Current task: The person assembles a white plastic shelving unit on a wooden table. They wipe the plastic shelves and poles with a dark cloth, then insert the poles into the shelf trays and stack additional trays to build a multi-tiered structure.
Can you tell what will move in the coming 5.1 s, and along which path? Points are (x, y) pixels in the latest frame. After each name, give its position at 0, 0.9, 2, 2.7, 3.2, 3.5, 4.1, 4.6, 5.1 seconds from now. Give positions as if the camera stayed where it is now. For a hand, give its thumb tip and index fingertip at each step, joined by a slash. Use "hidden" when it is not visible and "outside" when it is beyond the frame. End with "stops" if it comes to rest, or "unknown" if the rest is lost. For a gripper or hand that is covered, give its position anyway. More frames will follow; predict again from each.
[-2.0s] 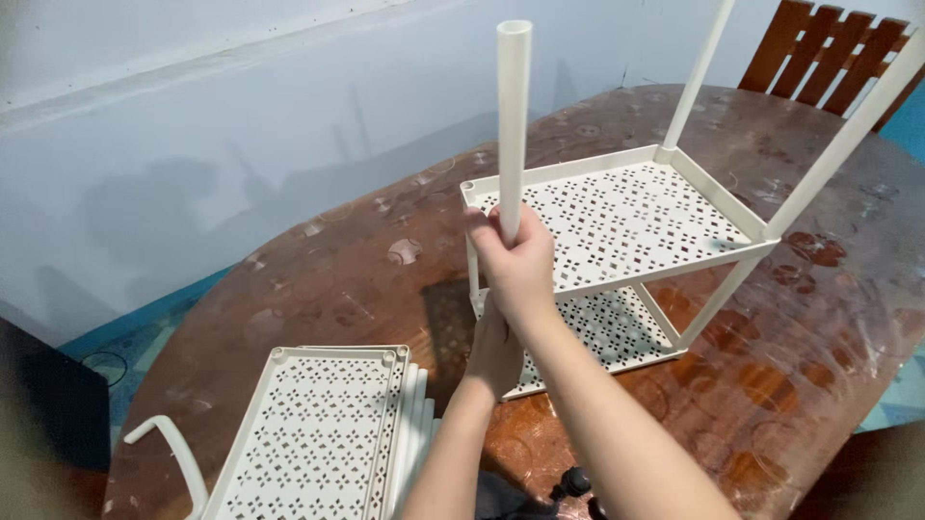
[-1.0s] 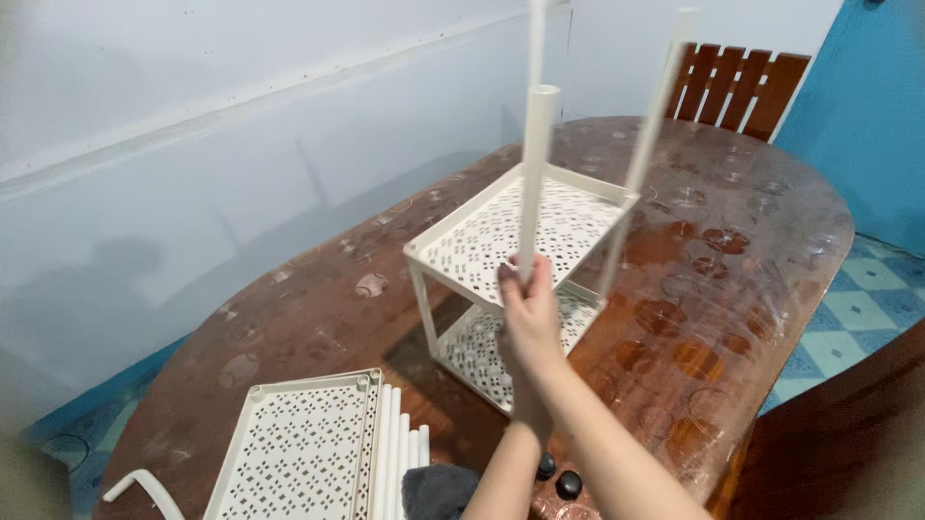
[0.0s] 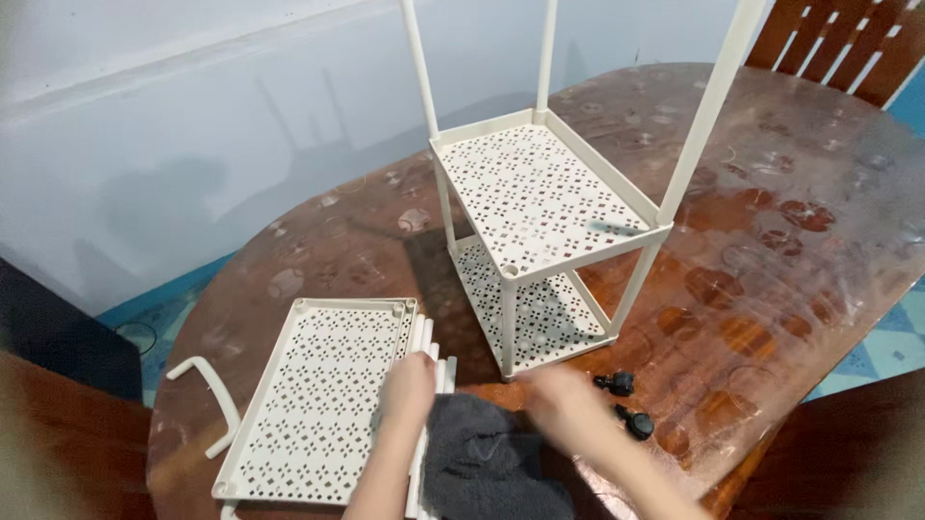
white plastic pole: (431, 397) (501, 419) (503, 362) (494, 238) (461, 228) (429, 205) (525, 242) (521, 142) (525, 148)
dark grey cloth: (488, 462) (528, 369) (498, 396) (482, 324) (447, 344) (487, 407) (484, 441) stops
left hand: (436, 358)/(432, 363) (525, 374)/(508, 358) (491, 443)/(493, 461) (487, 92)/(499, 122) (438, 91)/(456, 122) (362, 60)/(387, 91) (411, 311)/(431, 248) (465, 258)/(469, 228) (481, 251)/(474, 222)
right hand: (546, 396)/(538, 377) (547, 354)/(542, 327) (584, 311)/(512, 293) (469, 143)/(462, 153) (445, 207)/(436, 221) (459, 315)/(456, 314) (633, 199)/(578, 202) (516, 106)/(501, 117) (515, 106)/(503, 127)

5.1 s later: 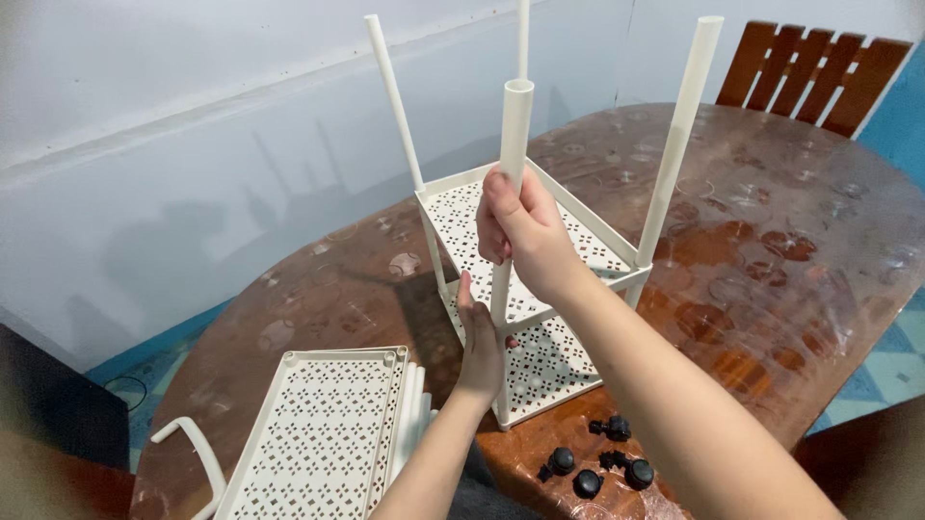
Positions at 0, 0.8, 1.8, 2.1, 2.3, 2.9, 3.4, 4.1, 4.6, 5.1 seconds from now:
white plastic shelving unit: (532, 263) (533, 268) (532, 252) (513, 270) (558, 292) stops
white plastic pole: (509, 209) (501, 220) (499, 215) (505, 217) (506, 221) (506, 221) (506, 221) (506, 221) (506, 221) (512, 243)
dark grey cloth: (480, 498) (480, 498) (480, 498) (480, 498) (480, 498) outside (476, 516) outside outside outside
white perforated shelf tray: (315, 436) (315, 436) (315, 436) (315, 436) (315, 436) (308, 490) (246, 458) (367, 375) outside (578, 5)
left hand: (472, 305)/(464, 274) (473, 300)/(468, 273) (470, 298)/(474, 274) (466, 300)/(465, 282) (406, 412)/(379, 390) outside outside (38, 447)/(80, 466) (343, 109)/(410, 120) (522, 138)/(520, 102)
right hand: (495, 177)/(485, 194) (477, 199)/(482, 211) (478, 214)/(483, 226) (475, 220)/(483, 226) (551, 324)/(557, 291) outside (534, 444)/(502, 429) (642, 429)/(905, 409) outside (633, 49)/(635, 30)

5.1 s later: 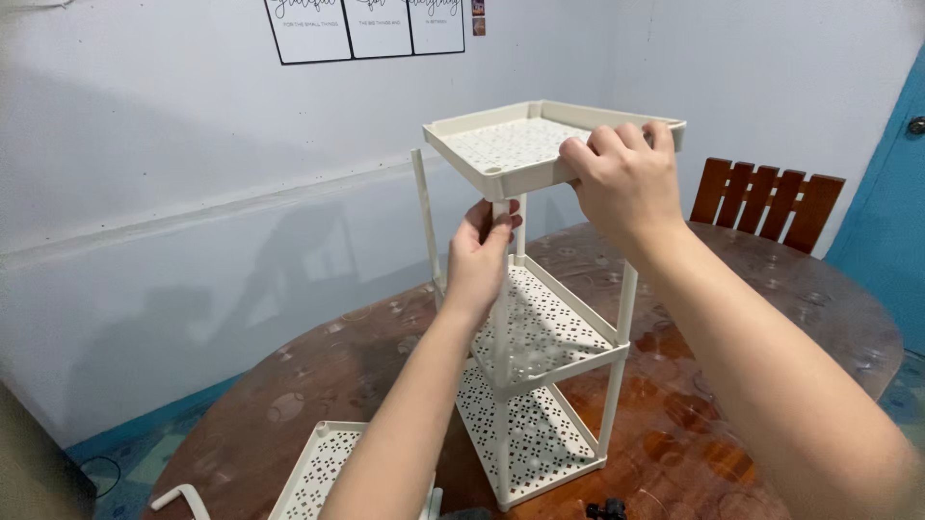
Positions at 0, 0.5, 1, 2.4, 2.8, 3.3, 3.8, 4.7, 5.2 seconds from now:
white plastic shelving unit: (535, 329) (535, 329) (535, 329) (532, 321) (537, 306) (563, 309) (540, 303) (542, 312) (542, 314)
white plastic pole: (500, 296) (499, 297) (496, 299) (505, 293) (574, 282) (699, 262) (689, 222) stops
white perforated shelf tray: (535, 142) (526, 154) (526, 150) (547, 150) (541, 146) (574, 145) (569, 134) (562, 147) (564, 152)
left hand: (505, 217)/(505, 195) (500, 216)/(493, 196) (495, 217)/(465, 195) (479, 222)/(476, 171) (423, 238)/(394, 214) (444, 207)/(434, 191) (479, 226)/(458, 194) (478, 221)/(497, 218) (472, 216)/(481, 200)
right hand: (575, 165)/(574, 155) (576, 185)/(571, 160) (565, 176)/(563, 158) (475, 232)/(491, 154) (564, 204)/(558, 171) (722, 179)/(697, 147) (494, 196)/(474, 158) (515, 198)/(489, 165) (511, 202)/(489, 180)

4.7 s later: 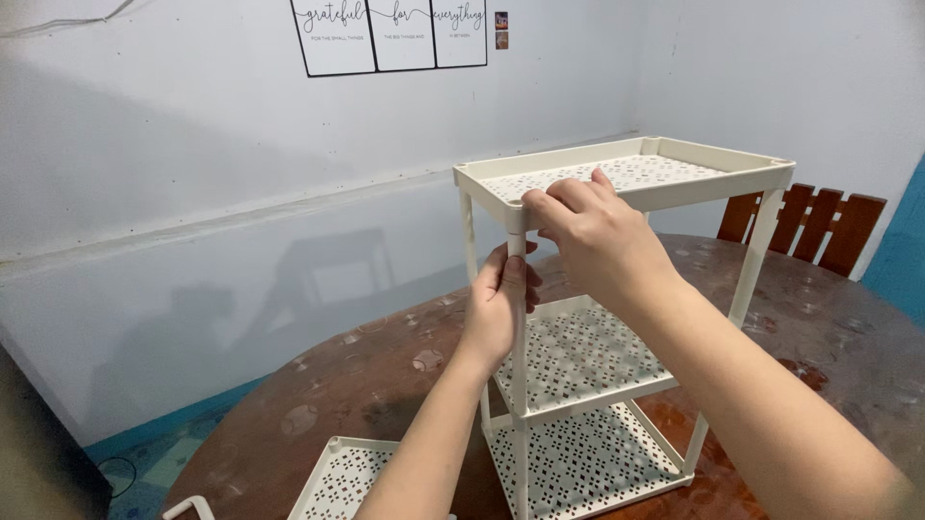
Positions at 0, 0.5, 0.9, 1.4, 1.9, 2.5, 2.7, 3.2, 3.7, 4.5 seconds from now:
white plastic shelving unit: (585, 358) (586, 361) (579, 367) (580, 340) (565, 353) (567, 356) (566, 356) (563, 354) (565, 355) (582, 347)
white plastic pole: (753, 260) (759, 264) (758, 278) (667, 287) (578, 250) (558, 264) (557, 264) (553, 263) (553, 263) hidden
white perforated shelf tray: (614, 176) (616, 182) (619, 185) (565, 192) (591, 177) (576, 183) (576, 184) (572, 181) (571, 183) (594, 181)
left hand: (516, 253)/(535, 250) (510, 249)/(520, 231) (483, 241)/(505, 199) (420, 277)/(416, 205) (499, 266)/(487, 232) (524, 253)/(528, 239) (528, 253)/(529, 238) (521, 248)/(530, 233) (516, 246)/(526, 235) (552, 244)/(540, 199)
right hand: (559, 231)/(532, 195) (555, 236)/(531, 212) (500, 259)/(532, 220) (608, 240)/(607, 212) (707, 215)/(701, 187) (543, 229)/(523, 196) (547, 234)/(527, 204) (542, 230)/(521, 202) (541, 228)/(517, 206) (575, 241)/(550, 201)

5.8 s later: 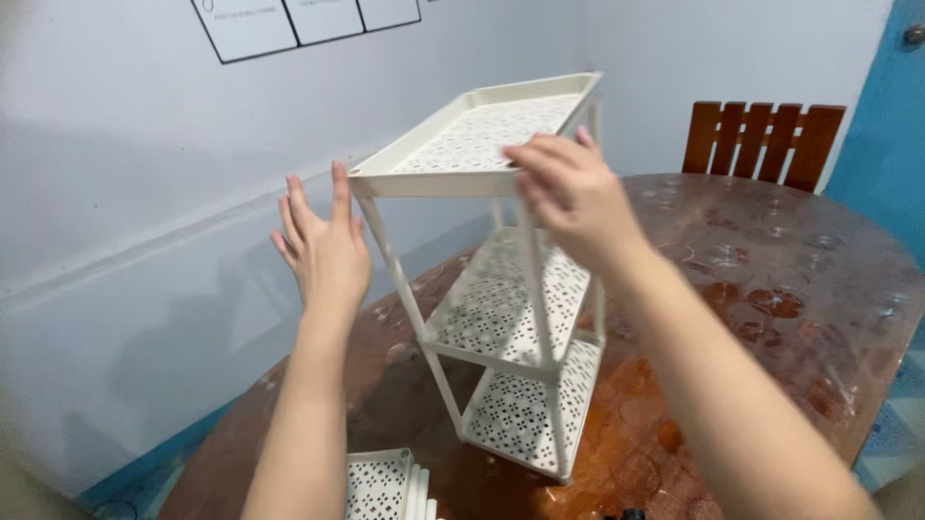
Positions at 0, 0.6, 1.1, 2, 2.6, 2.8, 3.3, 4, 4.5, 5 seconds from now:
white plastic shelving unit: (513, 303) (508, 319) (518, 315) (509, 319) (517, 307) (525, 305) (511, 321) (531, 316) (547, 304) (504, 326)
white plastic pole: (596, 123) (401, 242) (418, 234) (377, 210) (418, 290) (406, 252) (386, 268) (678, 258) (685, 271) (609, 291)
white perforated shelf tray: (484, 137) (486, 146) (478, 140) (492, 145) (501, 127) (499, 119) (482, 138) (529, 141) (557, 123) (463, 154)
left hand: (356, 216)/(339, 164) (362, 247)/(306, 184) (603, 146)/(602, 100) (467, 156)/(483, 179) (435, 98)/(437, 79) (564, 165)/(573, 121) (531, 189)/(537, 173) (365, 136)/(377, 133) (414, 143)/(425, 145) (490, 212)/(458, 211)
right hand: (517, 177)/(504, 157) (676, 64)/(649, 60) (654, 105)/(631, 118) (683, 111)/(670, 83) (607, 134)/(596, 139) (610, 124)/(602, 137) (606, 161)/(586, 158) (728, 135)/(702, 123) (716, 134)/(704, 133) (548, 213)/(530, 120)

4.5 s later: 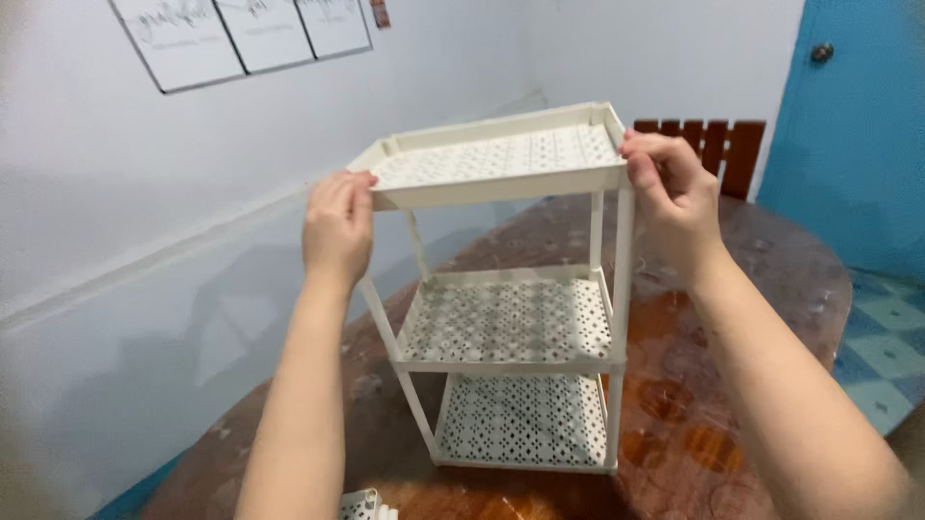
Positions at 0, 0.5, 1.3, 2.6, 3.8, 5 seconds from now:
white plastic shelving unit: (506, 321) (468, 345) (468, 341) (500, 340) (493, 351) (493, 351)
white plastic pole: (623, 274) (559, 300) (527, 167) (389, 270) (375, 280) (375, 280)
white perforated shelf tray: (494, 156) (412, 190) (424, 187) (469, 173) hidden hidden
left hand: (363, 183)/(373, 183) (443, 242)/(412, 243) (421, 255)/(427, 205) (337, 239)/(333, 212) outside outside
right hand: (628, 158)/(619, 157) (496, 239)/(470, 158) (493, 216)/(452, 209) (645, 164)/(622, 118) unknown

